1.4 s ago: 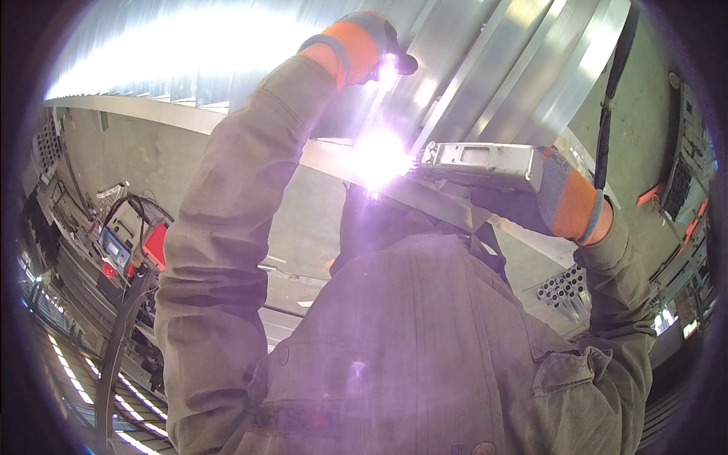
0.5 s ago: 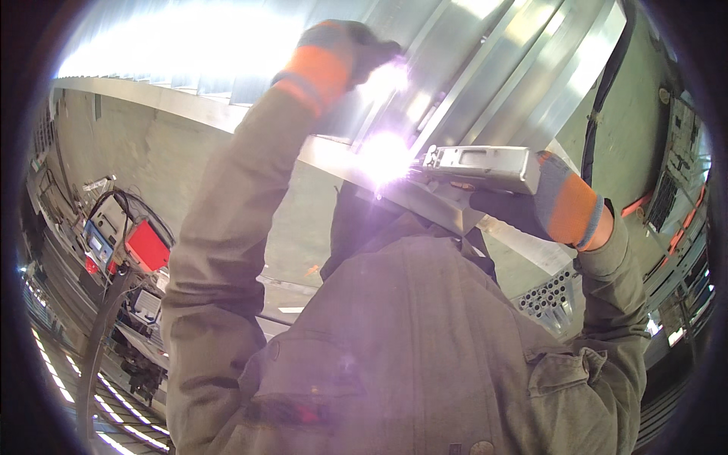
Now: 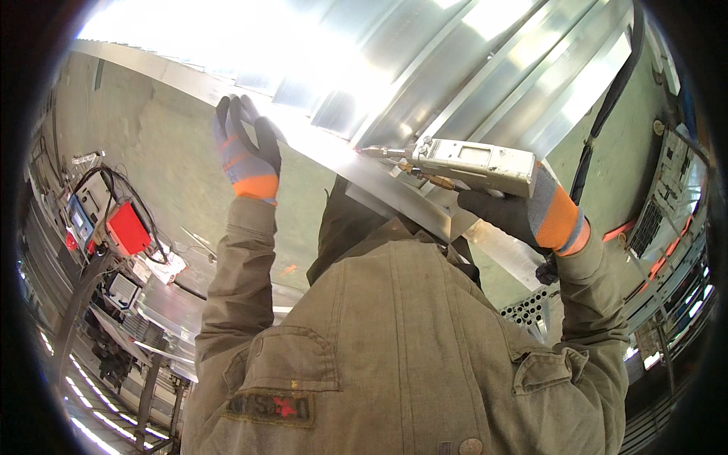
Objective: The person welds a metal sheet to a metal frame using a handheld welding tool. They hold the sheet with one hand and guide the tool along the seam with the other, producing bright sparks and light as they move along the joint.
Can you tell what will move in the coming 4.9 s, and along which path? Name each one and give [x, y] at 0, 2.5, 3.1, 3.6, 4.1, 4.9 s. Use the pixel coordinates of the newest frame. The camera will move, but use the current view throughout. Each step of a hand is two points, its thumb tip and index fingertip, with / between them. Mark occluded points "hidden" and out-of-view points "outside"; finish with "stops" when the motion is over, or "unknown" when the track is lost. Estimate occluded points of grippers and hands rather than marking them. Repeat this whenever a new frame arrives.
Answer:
silver handheld laser welding gun: [472, 164] hidden [523, 212] [539, 266] [517, 221] [492, 197]
left hand: [259, 114]/[235, 95] [268, 128]/[269, 126] [274, 111]/[269, 106] [435, 131]/[404, 124] [429, 131]/[403, 115] [428, 130]/[403, 113]

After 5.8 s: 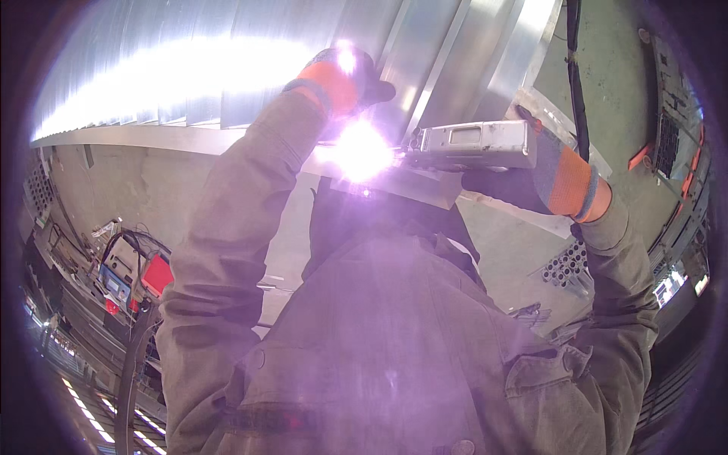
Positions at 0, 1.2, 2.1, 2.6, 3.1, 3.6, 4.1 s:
silver handheld laser welding gun: [472, 144] [479, 146] [474, 144] [495, 130] [475, 136] stops
left hand: [383, 88]/[354, 94] [384, 94]/[356, 93] [191, 79]/[194, 80] [176, 143]/[198, 121] unknown
right hand: [478, 175]/[460, 150] [502, 161]/[472, 137] [482, 186]/[474, 157] [499, 171]/[481, 136] [479, 175]/[460, 142] [478, 175]/[458, 141] [475, 177]/[456, 147]

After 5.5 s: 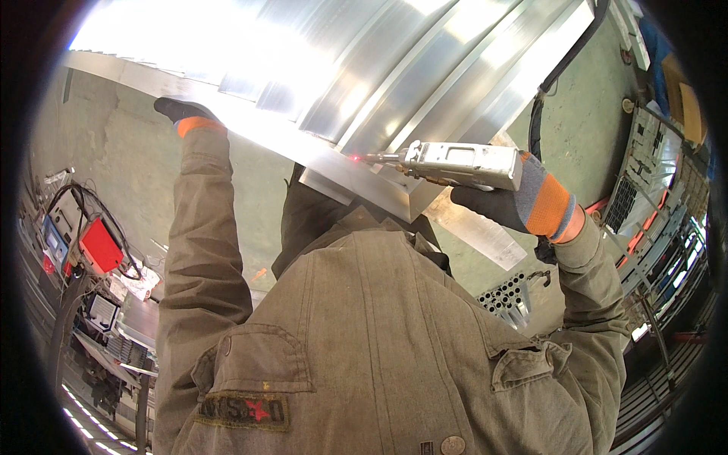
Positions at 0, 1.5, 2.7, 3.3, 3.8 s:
silver handheld laser welding gun: [462, 163] [485, 165] [532, 262] [541, 258] [491, 200]
left hand: [163, 95]/[178, 93] [164, 88]/[179, 87] [367, 107]/[364, 94] [419, 96]/[395, 102] [413, 98]/[395, 108]
right hand: [462, 196]/[452, 167] [478, 203]/[469, 168] [520, 272]/[531, 259] [533, 265]/[544, 249] [487, 227]/[483, 194]

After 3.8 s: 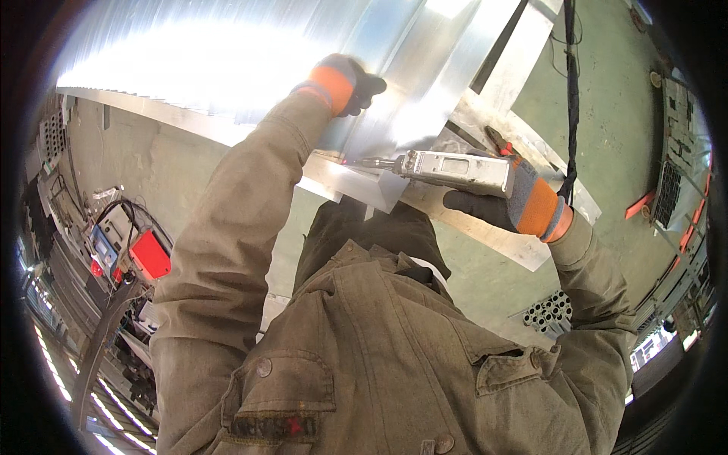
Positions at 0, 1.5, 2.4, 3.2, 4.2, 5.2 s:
silver handheld laser welding gun: [455, 172] [442, 164] [445, 165] [441, 160] [506, 175] [410, 296]
left hand: [378, 89]/[364, 102] [387, 98]/[357, 102] [386, 92]/[362, 97] [386, 89]/[366, 97] [210, 101]/[197, 117] [246, 99]/[237, 88]
right hand: [456, 205]/[444, 166] [482, 167]/[465, 151] [462, 181]/[446, 162] [442, 196]/[433, 162] [481, 220]/[482, 174] [380, 298]/[408, 284]

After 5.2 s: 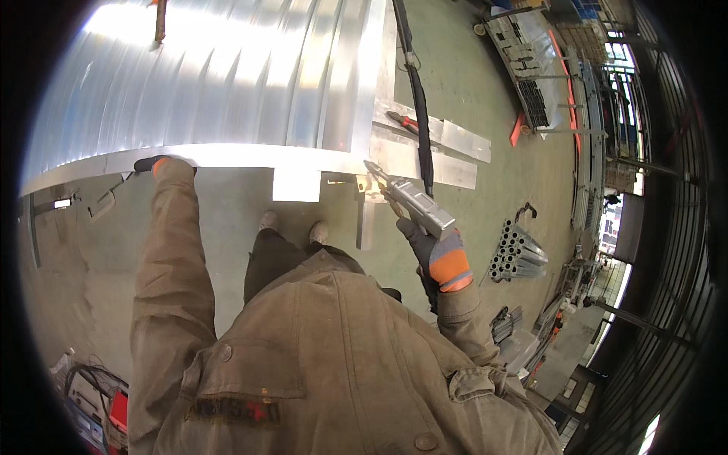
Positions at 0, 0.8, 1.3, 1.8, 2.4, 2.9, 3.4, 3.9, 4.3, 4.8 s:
silver handheld laser welding gun: [419, 207] [419, 189] [420, 183] [419, 182] [417, 182] [418, 182] [420, 185] [420, 189] stops
left hand: [183, 174]/[171, 168] [165, 177]/[155, 172] [162, 170]/[153, 167] [161, 169]/[152, 167] stops
right hand: [400, 225]/[410, 205] [404, 210]/[406, 193] [405, 204]/[407, 189] [403, 203]/[405, 185] [402, 201]/[403, 184] [403, 203]/[404, 183] [404, 205]/[406, 190] [404, 210]/[407, 192] [409, 213]/[408, 195] [409, 215]/[409, 198]

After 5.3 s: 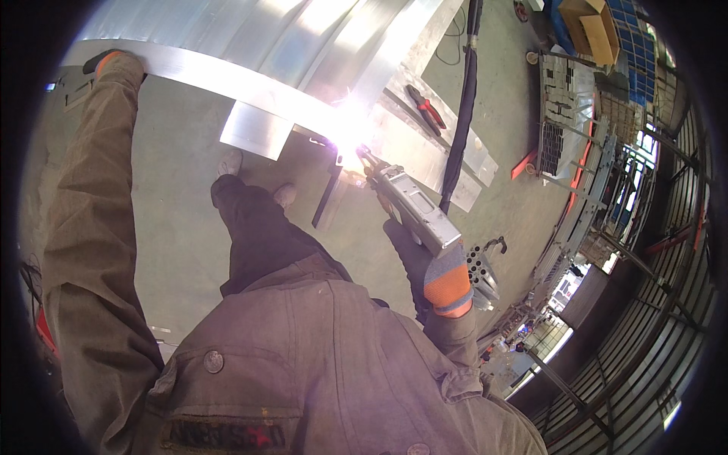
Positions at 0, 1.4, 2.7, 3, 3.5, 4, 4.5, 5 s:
silver handheld laser welding gun: [417, 209] [425, 234] [441, 94] [428, 82] [417, 73] [413, 73] stops
left hand: [130, 65]/[123, 68] [119, 75]/[114, 75] unknown
right hand: [387, 230]/[399, 203] [402, 256]/[412, 229] [442, 120]/[432, 92] [430, 110]/[414, 85] [420, 102]/[402, 80] [416, 104]/[398, 82] [421, 98]/[399, 78] [416, 102]/[398, 82]

